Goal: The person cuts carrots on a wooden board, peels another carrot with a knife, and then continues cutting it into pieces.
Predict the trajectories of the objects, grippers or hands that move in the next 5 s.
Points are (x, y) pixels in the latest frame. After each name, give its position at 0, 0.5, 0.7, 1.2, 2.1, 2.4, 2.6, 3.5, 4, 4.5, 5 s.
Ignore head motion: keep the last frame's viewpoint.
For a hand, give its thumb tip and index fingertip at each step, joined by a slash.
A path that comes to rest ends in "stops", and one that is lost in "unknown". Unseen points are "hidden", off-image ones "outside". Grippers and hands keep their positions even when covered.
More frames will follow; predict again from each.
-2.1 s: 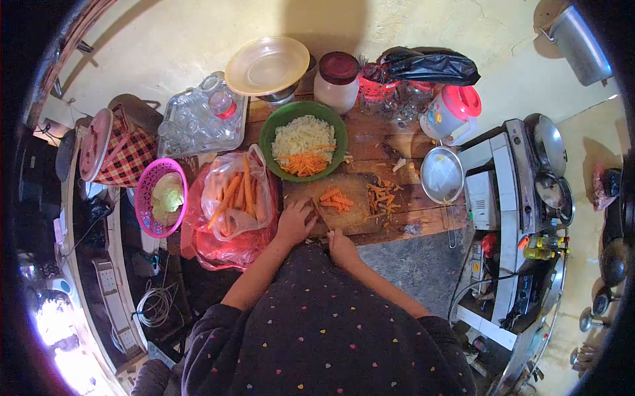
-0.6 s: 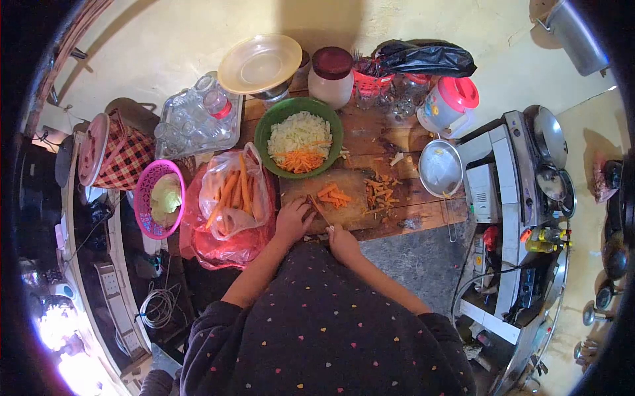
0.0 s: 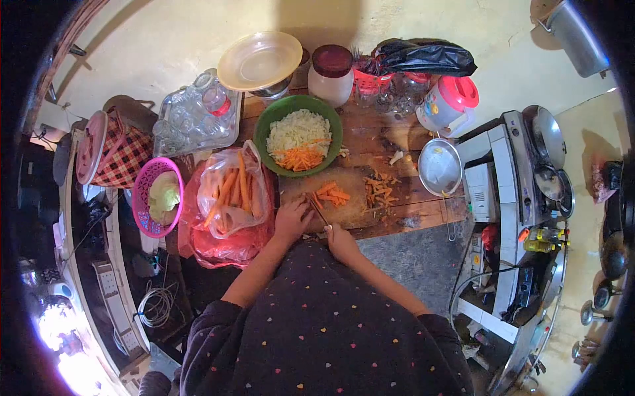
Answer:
left hand: (311, 213)/(307, 204) (308, 212)/(307, 204) (307, 213)/(307, 204) (305, 213)/(305, 204) (327, 192)/(326, 183) (325, 194)/(324, 186) (325, 190)/(326, 177) (307, 208)/(300, 198) (308, 214)/(303, 203) stops

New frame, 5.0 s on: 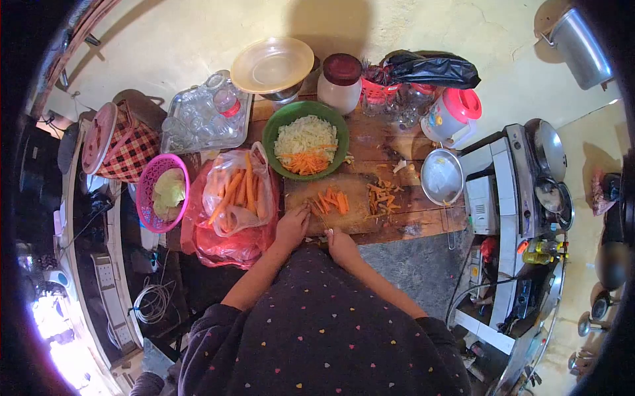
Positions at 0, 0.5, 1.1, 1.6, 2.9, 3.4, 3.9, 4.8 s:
right hand: (328, 232)/(334, 235) (324, 231)/(332, 235) (328, 231)/(336, 236) (333, 239)/(341, 242) (338, 242)/(345, 247) (338, 242)/(345, 247) (332, 232)/(339, 237) (324, 229)/(332, 234)

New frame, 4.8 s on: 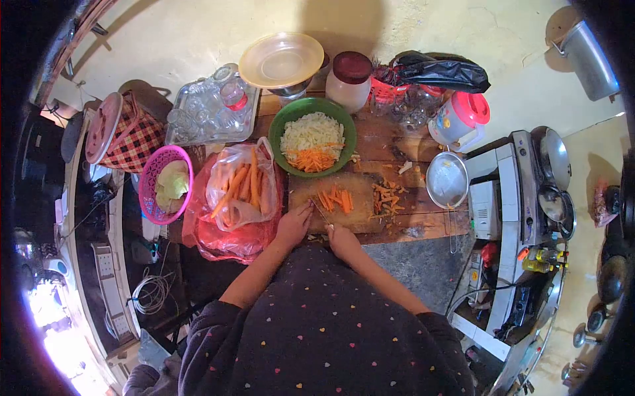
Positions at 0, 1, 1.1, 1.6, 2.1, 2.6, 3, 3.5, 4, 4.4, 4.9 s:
kitchen knife: (322, 216) (355, 207) (358, 207) (352, 211) (325, 215) (321, 216) (320, 216) (318, 214) (320, 216) (332, 223) (370, 219)
left hand: (310, 217)/(311, 207) (330, 206)/(331, 198) (335, 206)/(337, 197) (308, 204)/(304, 201) (305, 209)/(298, 199) (306, 208)/(299, 198) (306, 209)/(299, 197) (306, 208)/(302, 198) (305, 214)/(305, 202) (310, 210)/(306, 202) (350, 210)/(338, 212)
right hand: (327, 227)/(335, 232) (357, 225)/(357, 230) (361, 226)/(360, 231) (356, 228)/(357, 234) (332, 228)/(338, 234) (329, 227)/(337, 233) (328, 227)/(335, 232) (325, 226)/(331, 231) (329, 231)/(337, 233) (343, 236)/(350, 240) (371, 237)/(373, 241)

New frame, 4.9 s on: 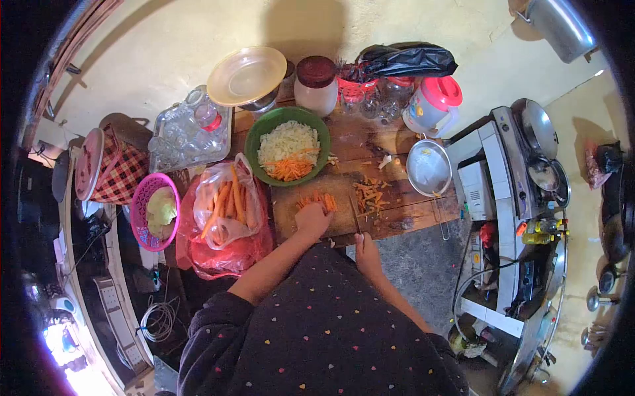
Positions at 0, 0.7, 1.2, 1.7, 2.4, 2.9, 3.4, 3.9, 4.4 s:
kitchen knife: (355, 218) (323, 222) (304, 221) (302, 222) (297, 221) (305, 219) (304, 216) (307, 221) (306, 223)
left hand: (333, 213)/(322, 216) (292, 215)/(287, 220) (290, 220)/(279, 204) (291, 220)/(281, 205) (290, 219)/(280, 204) (291, 220)/(281, 203) (291, 220)/(286, 202) (290, 215)/(281, 205) (294, 217)/(290, 214)
right hand: (358, 236)/(361, 239) (331, 236)/(336, 239) (315, 231)/(321, 236) (311, 231)/(318, 236) (304, 233)/(312, 233) (311, 234)/(320, 236) (309, 227)/(317, 231) (313, 234)/(321, 238) (313, 234)/(320, 238)

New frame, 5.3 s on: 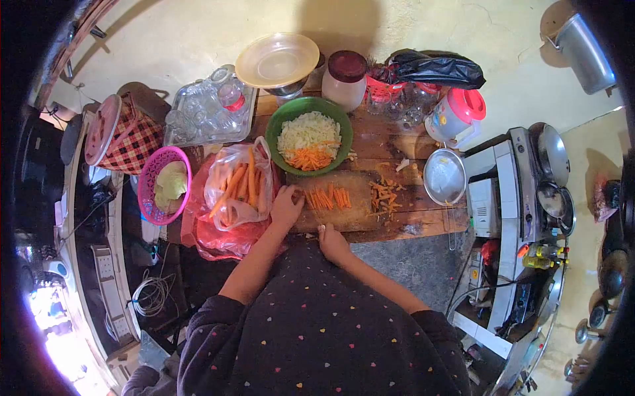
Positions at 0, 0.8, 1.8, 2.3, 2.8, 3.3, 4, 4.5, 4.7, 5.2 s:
kitchen knife: (315, 215) (312, 211) (351, 214) (351, 214) (348, 212) (327, 214) (318, 214) stops
carrot slice: hidden hidden hidden hidden (325, 187) (300, 202) stops
left hand: (302, 198)/(299, 191) (301, 197)/(291, 184) (330, 196)/(326, 183) (328, 198)/(325, 180) (330, 190)/(324, 187) (303, 203)/(299, 199) (306, 210)/(303, 199) stops
right hand: (320, 227)/(327, 231) (316, 226)/(325, 229) (350, 231)/(353, 236) (351, 231)/(353, 236) (349, 229)/(352, 233) (333, 230)/(339, 232) (328, 228)/(333, 230) stops

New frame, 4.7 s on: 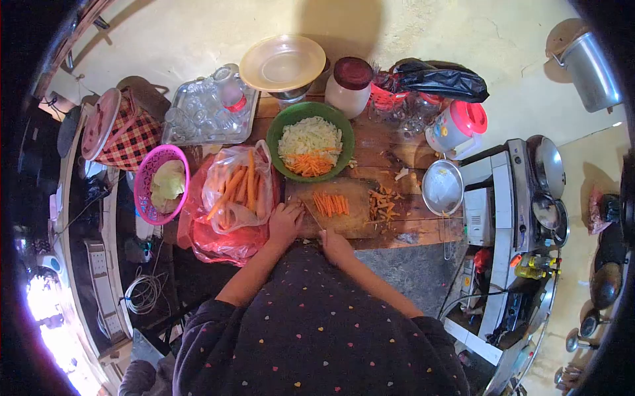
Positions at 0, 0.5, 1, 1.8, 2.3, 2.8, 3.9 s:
kitchen knife: (315, 219) (316, 220) (314, 219) (325, 220) (353, 217) (373, 221) (360, 223)
bunch of carrot sticks: (331, 204) (331, 204) (331, 204) (331, 204) (336, 202) (320, 191) (310, 158)
left hand: (303, 214)/(302, 206) (301, 215)/(301, 209) (301, 215)/(301, 209) (309, 211)/(308, 205) (341, 208)/(318, 193) (338, 207)/(324, 191) (323, 204)/(316, 198)
right hand: (321, 232)/(327, 235) (325, 234)/(330, 237) (320, 233)/(328, 236) (334, 235)/(340, 238) (359, 234)/(359, 240) (373, 238)/(369, 244) (363, 241)/(363, 248)

